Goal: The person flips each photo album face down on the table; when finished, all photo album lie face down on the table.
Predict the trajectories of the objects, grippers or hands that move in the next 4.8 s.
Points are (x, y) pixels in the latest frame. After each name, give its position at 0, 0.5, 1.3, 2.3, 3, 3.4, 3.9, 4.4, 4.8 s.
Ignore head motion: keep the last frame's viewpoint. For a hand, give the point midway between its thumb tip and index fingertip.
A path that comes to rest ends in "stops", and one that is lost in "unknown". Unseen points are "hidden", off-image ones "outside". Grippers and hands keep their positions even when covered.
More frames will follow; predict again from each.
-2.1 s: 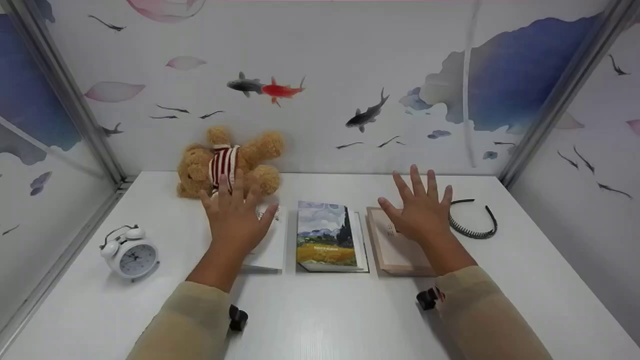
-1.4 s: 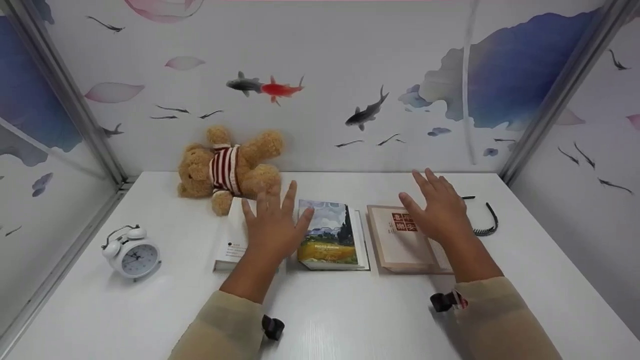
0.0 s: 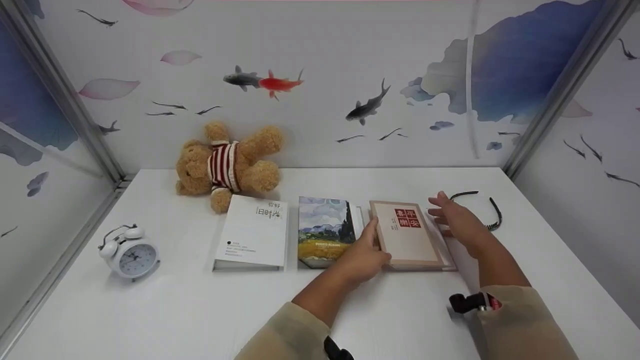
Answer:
beige photo album with red seal: (410, 235) (406, 226) (399, 221) (418, 221) (415, 226) (412, 229) stops
left hand: (388, 234) (391, 222) (396, 215) (402, 234) (397, 233) (396, 231) (385, 222) (336, 203) (299, 199)
right hand: (436, 198) (420, 199) (406, 194) (431, 191) (437, 206) (433, 213) (427, 207) (378, 198) (354, 192)

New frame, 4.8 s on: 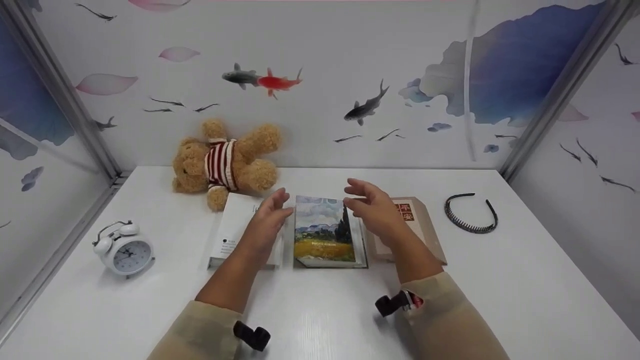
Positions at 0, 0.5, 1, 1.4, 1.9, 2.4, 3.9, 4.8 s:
landscape painting photo album: (328, 231) (328, 232) (327, 229) (324, 224) (321, 221) (320, 220) (325, 220) (328, 225)
left hand: (296, 198) (303, 213) (307, 219) (307, 210) (312, 202) (318, 203) (319, 213) (323, 230)
right hand: (351, 191) (344, 206) (341, 211) (339, 209) (329, 203) (327, 196) (343, 199) (340, 202)

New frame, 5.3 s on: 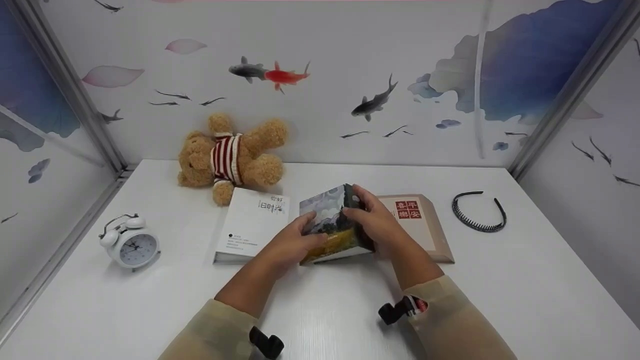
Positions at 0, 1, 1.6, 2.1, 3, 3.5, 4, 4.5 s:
left hand: (325, 223) (322, 215) (288, 197) (238, 198) (234, 217) (233, 208) (238, 199) (258, 202)
right hand: (352, 198) (350, 200) (314, 201) (280, 203) (269, 224) (266, 226) (266, 213) (279, 198)

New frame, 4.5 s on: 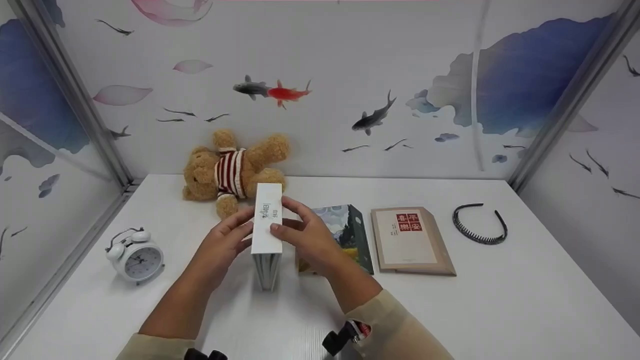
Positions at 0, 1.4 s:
left hand: (261, 216) (252, 234)
right hand: (281, 211) (288, 225)

